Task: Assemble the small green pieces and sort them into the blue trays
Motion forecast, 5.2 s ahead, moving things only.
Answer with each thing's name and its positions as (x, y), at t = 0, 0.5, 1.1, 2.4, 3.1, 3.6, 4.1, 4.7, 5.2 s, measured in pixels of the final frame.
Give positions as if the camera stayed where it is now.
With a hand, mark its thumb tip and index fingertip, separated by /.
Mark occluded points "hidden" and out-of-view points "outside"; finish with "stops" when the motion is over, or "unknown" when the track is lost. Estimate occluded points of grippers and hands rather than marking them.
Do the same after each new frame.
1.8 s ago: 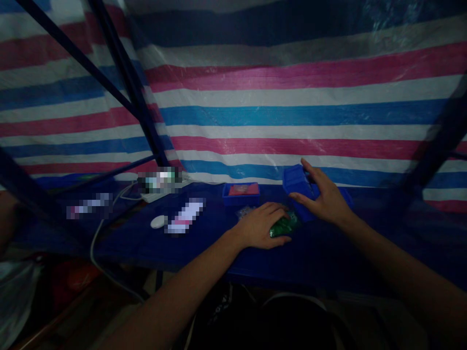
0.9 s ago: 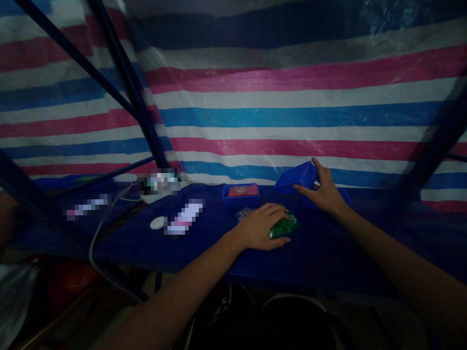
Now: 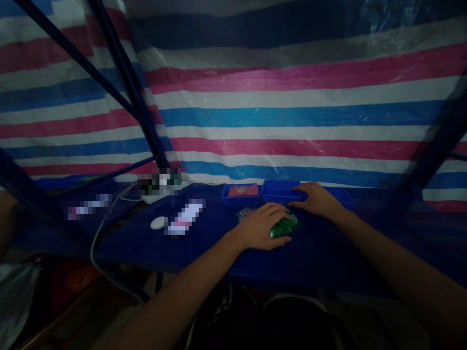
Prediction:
pile of green packets: (282, 226) (282, 226) (282, 226) (277, 219) (271, 219) stops
left hand: (291, 243)/(293, 222) (292, 241)/(294, 221) (293, 239)/(295, 221) (280, 215)/(280, 203) (267, 236)/(252, 206) (259, 211)/(249, 197) (251, 189)/(237, 186) (256, 192)/(237, 178) unknown
right hand: (291, 204)/(291, 189) (299, 198)/(295, 195) (299, 200)/(292, 196) (282, 231)/(275, 197) (281, 238)/(271, 201) (283, 236)/(272, 204) stops

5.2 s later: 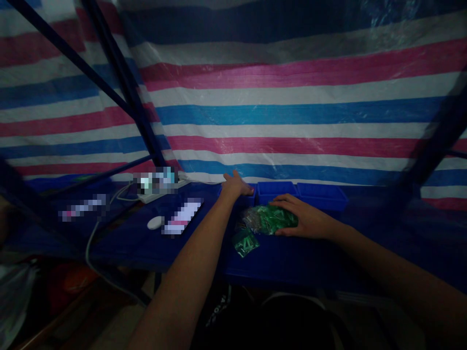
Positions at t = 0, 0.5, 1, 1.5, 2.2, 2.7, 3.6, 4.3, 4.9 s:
bunch of red packets: (246, 189) (246, 187) (245, 179) (234, 195) (220, 215) (231, 218) (226, 219) (216, 224) (216, 224)
right hand: (280, 235)/(269, 204) (280, 235)/(270, 205) (280, 236)/(269, 205) (280, 235)/(270, 205) (279, 235)/(269, 205) (280, 234)/(269, 205) (278, 234)/(269, 207) (286, 202)/(278, 196) (295, 198)/(290, 196)

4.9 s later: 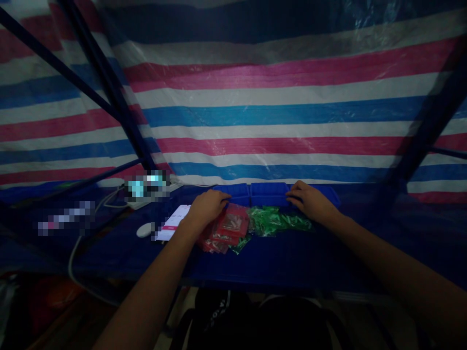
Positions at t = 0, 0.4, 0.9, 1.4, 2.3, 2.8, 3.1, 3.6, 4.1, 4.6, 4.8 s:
left hand: (227, 202)/(231, 198) (226, 201)/(231, 198) (232, 195)/(236, 188) (270, 193)/(273, 191) (264, 198)/(262, 179) (264, 200)/(265, 182) (263, 197)/(266, 183) (265, 196)/(268, 193) (271, 202)/(273, 194) (268, 199)/(270, 195) (268, 198)/(271, 195)
right hand: (289, 199)/(284, 197) (289, 200)/(285, 200) (277, 217)/(271, 203) (271, 220)/(265, 217) (269, 197)/(269, 192) (270, 200)/(273, 192) (270, 199)/(274, 194) (271, 204)/(270, 198) (275, 195)/(280, 190) (276, 192)/(276, 192) (273, 197)/(275, 189)

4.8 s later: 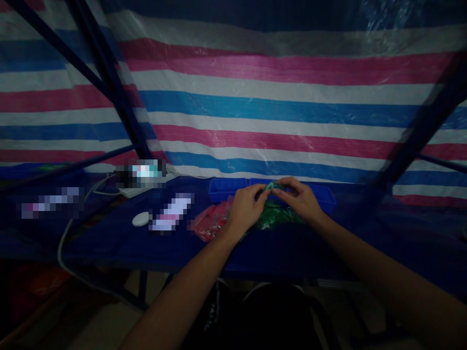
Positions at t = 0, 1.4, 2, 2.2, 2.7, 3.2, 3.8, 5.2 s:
small green packet of pieces: (272, 186) (275, 187) (272, 188) (272, 184) (271, 192) (270, 185) (286, 160) (275, 169)
left hand: (271, 193)/(273, 190) (271, 192)/(275, 188) (271, 193)/(273, 188) (270, 193)/(270, 182) (279, 201)/(277, 189) (269, 190)/(272, 188) (273, 203)/(274, 199) (266, 199)/(272, 195)
right hand: (276, 192)/(277, 184) (277, 192)/(280, 184) (282, 186)/(280, 185) (278, 191)/(279, 180) (278, 191)/(278, 189) (280, 188)/(275, 188) (293, 180)/(293, 163) (280, 183)/(281, 166)

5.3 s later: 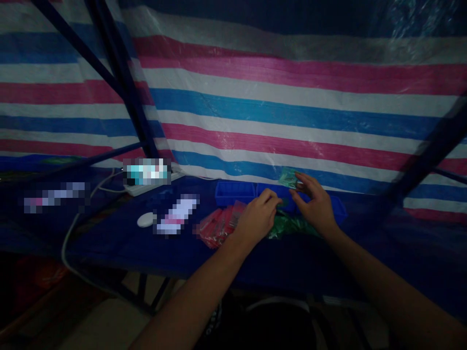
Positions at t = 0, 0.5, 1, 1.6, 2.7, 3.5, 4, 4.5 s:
small green packet of pieces: (289, 179) (290, 186) (298, 184) (295, 180) (279, 204) (281, 198) (282, 196) (287, 194)
left hand: (276, 208)/(284, 204) (284, 212)/(287, 206) (280, 211)/(288, 210) (290, 220)/(295, 217) (289, 213)/(282, 201) (280, 205)/(280, 204) (282, 203)/(278, 204) (284, 205)/(282, 194)
right hand: (293, 192)/(295, 176) (297, 192)/(295, 182) (301, 191)/(300, 183) (300, 190)/(296, 179) (289, 205)/(283, 199) (287, 200)/(288, 193) (287, 202)/(285, 200) (289, 199)/(293, 195)

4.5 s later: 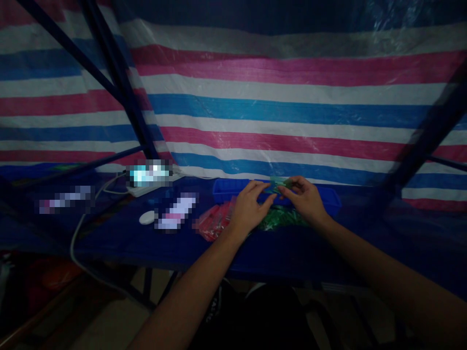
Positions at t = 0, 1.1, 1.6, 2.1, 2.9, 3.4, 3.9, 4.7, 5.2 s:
small green packet of pieces: (279, 185) (272, 190) (272, 184) (273, 185) (269, 186) (272, 190) (277, 185) (273, 185) (273, 188)
left hand: (275, 195)/(274, 185) (272, 194)/(268, 181) (276, 195)/(275, 185) (269, 192)/(269, 180) (273, 193)/(272, 184) (272, 196)/(270, 175) (277, 198)/(276, 186) (270, 192)/(269, 185) (267, 194)/(271, 190)
right hand: (280, 189)/(285, 186) (277, 196)/(277, 192) (276, 199)/(275, 190) (277, 193)/(279, 187) (274, 200)/(274, 193) (276, 196)/(276, 190) (279, 191)/(284, 189) (281, 192)/(281, 187) (284, 192)/(278, 192)

